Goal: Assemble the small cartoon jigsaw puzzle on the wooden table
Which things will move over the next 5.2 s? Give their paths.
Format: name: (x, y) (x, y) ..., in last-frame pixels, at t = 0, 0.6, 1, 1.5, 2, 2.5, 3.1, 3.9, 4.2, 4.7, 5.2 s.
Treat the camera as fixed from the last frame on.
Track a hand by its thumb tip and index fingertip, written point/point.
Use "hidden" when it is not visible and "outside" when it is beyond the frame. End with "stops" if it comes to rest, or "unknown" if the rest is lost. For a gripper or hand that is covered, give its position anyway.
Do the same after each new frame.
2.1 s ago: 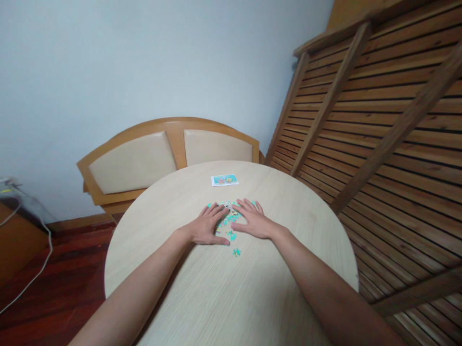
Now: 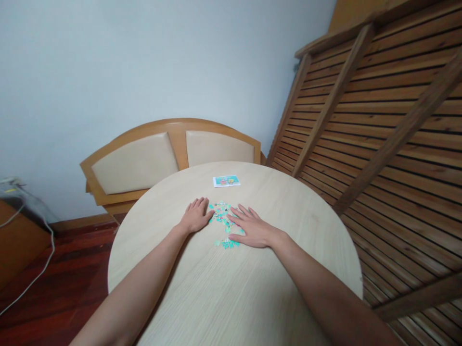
left hand: (213, 211)/(207, 201) (219, 220)/(215, 203) (217, 226)/(214, 205) (223, 227)/(217, 205) (227, 225)/(226, 208) (213, 218)/(220, 217) (219, 217)/(220, 217) (222, 221)/(221, 221) (222, 220)/(221, 224) (223, 223)/(221, 227) (222, 225)/(219, 226)
right hand: (229, 238)/(227, 216) (212, 248)/(217, 223) (224, 240)/(227, 214) (235, 233)/(237, 212) (236, 213)/(236, 203) (224, 227)/(220, 217) (224, 229)/(219, 222) (228, 223)/(220, 217) (227, 224)/(225, 222) stops

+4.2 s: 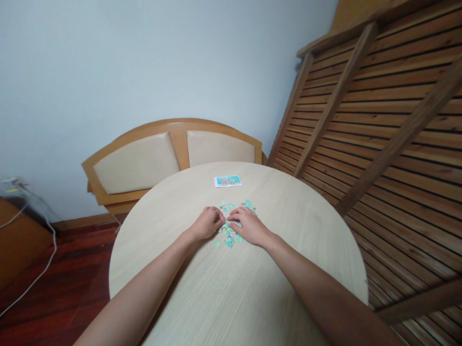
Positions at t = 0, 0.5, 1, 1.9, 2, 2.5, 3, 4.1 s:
pile of small jigsaw pieces: (230, 225) (230, 225) (230, 225) (230, 225) (230, 225) (230, 225) (230, 225) (241, 217)
left hand: (224, 221)/(223, 224) (224, 223)/(222, 227) (223, 226)/(220, 227) (224, 216)/(224, 219) (223, 217)/(224, 216) (227, 223)/(223, 228) (230, 222)/(227, 225) (241, 230)/(234, 211)
right hand: (229, 225)/(226, 222) (228, 224)/(226, 223) (228, 226)/(228, 225) (228, 228)/(228, 226) (228, 227)/(229, 227) (227, 225)/(229, 226) (238, 217)/(237, 217) (249, 221)/(244, 218)

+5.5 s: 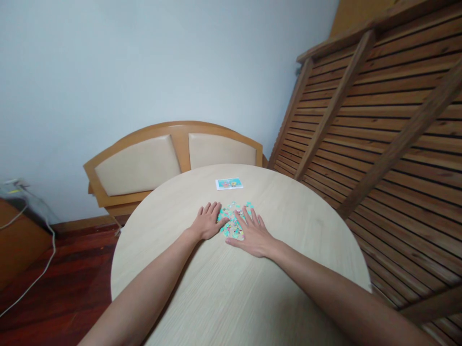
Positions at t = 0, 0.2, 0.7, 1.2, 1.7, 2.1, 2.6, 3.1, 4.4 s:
pile of small jigsaw pieces: (232, 220) (230, 214) (229, 205) stops
left hand: (227, 218)/(220, 205) (226, 211)/(219, 202) (222, 203)/(215, 195) (228, 208)/(219, 197) (233, 223)/(233, 210) (236, 228)/(239, 217) (241, 226)/(243, 213) (243, 232)/(248, 225) (241, 224)/(243, 217)
right hand: (227, 242)/(236, 211) (224, 230)/(231, 205) (228, 216)/(231, 197) (235, 211)/(237, 197) (244, 219)/(241, 209) (246, 218)/(243, 208) (252, 217)/(250, 212) (253, 228)/(249, 228) (248, 214)/(244, 208)

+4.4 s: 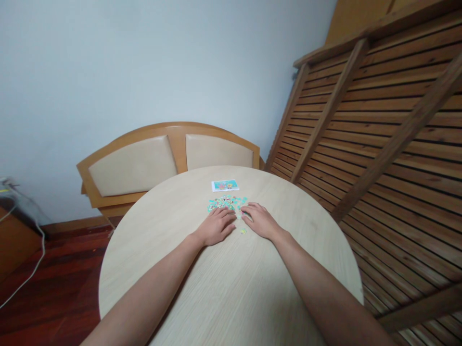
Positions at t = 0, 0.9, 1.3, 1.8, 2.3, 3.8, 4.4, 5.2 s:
yellow-green jigsaw piece: (243, 231) (237, 229) (238, 228) (236, 230) (234, 231) (233, 228) (230, 220) (231, 216)
yellow jigsaw piece: hidden hidden hidden (230, 199) (234, 203) (236, 227) (232, 219) (234, 214)
left hand: (235, 227)/(238, 219) (234, 234)/(238, 233) (230, 232)/(239, 233) (231, 233)/(232, 236) (231, 233)/(234, 232) (235, 230)/(231, 229) (234, 220)/(232, 221) (235, 219)/(228, 222)
right hand: (243, 216)/(239, 210) (246, 210)/(243, 208) (241, 202)/(236, 199) (231, 201)/(230, 200) (235, 205)/(232, 202) (237, 227)/(233, 226) (231, 221)/(231, 217) (234, 216)/(234, 214)

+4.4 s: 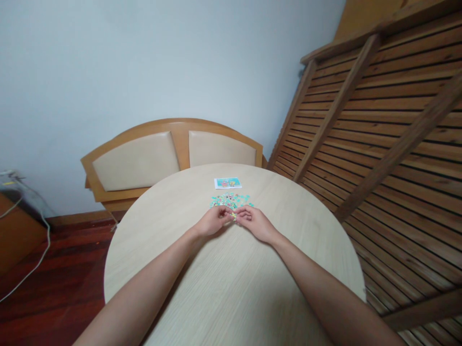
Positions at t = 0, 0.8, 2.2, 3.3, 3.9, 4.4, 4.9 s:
yellow-green jigsaw piece: (233, 217) (234, 214) (233, 222) (236, 230) stops
yellow jigsaw piece: (235, 216) (237, 212) (236, 220) (240, 228) stops
turquoise jigsaw piece: hidden hidden hidden (210, 206) (219, 207) (221, 214) (226, 220)
left hand: (237, 217)/(234, 218) (238, 217)/(231, 219) (237, 223)/(233, 224) (209, 206)/(209, 208) (218, 214)/(224, 209) (220, 217)/(223, 220) (224, 221)/(224, 223)
right hand: (234, 219)/(234, 215) (237, 213)/(237, 211) (238, 221)/(234, 208) (239, 229)/(234, 222) (239, 227)/(235, 224) (237, 231)/(234, 229) (232, 234)/(229, 222)

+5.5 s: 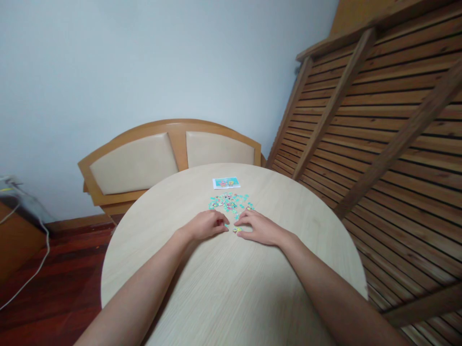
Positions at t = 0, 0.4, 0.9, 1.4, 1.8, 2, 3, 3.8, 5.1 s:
colorful jigsaw piece: hidden hidden hidden hidden hidden (249, 205) (250, 205) (251, 203) (238, 229)
left hand: (226, 229)/(229, 226) (221, 230)/(226, 231) (226, 233)/(226, 230) (229, 233)/(230, 231) (230, 233)/(231, 232) (230, 231)/(231, 230) (234, 233)/(236, 231) (238, 229)/(240, 227) (234, 231)/(237, 228)
right hand: (238, 235)/(234, 227) (237, 234)/(234, 229) (236, 233)/(236, 229) (236, 233)/(236, 230) (235, 233)/(235, 230) (243, 224)/(241, 223) (249, 211)/(249, 210) (253, 204)/(251, 206) (245, 233)/(237, 233)

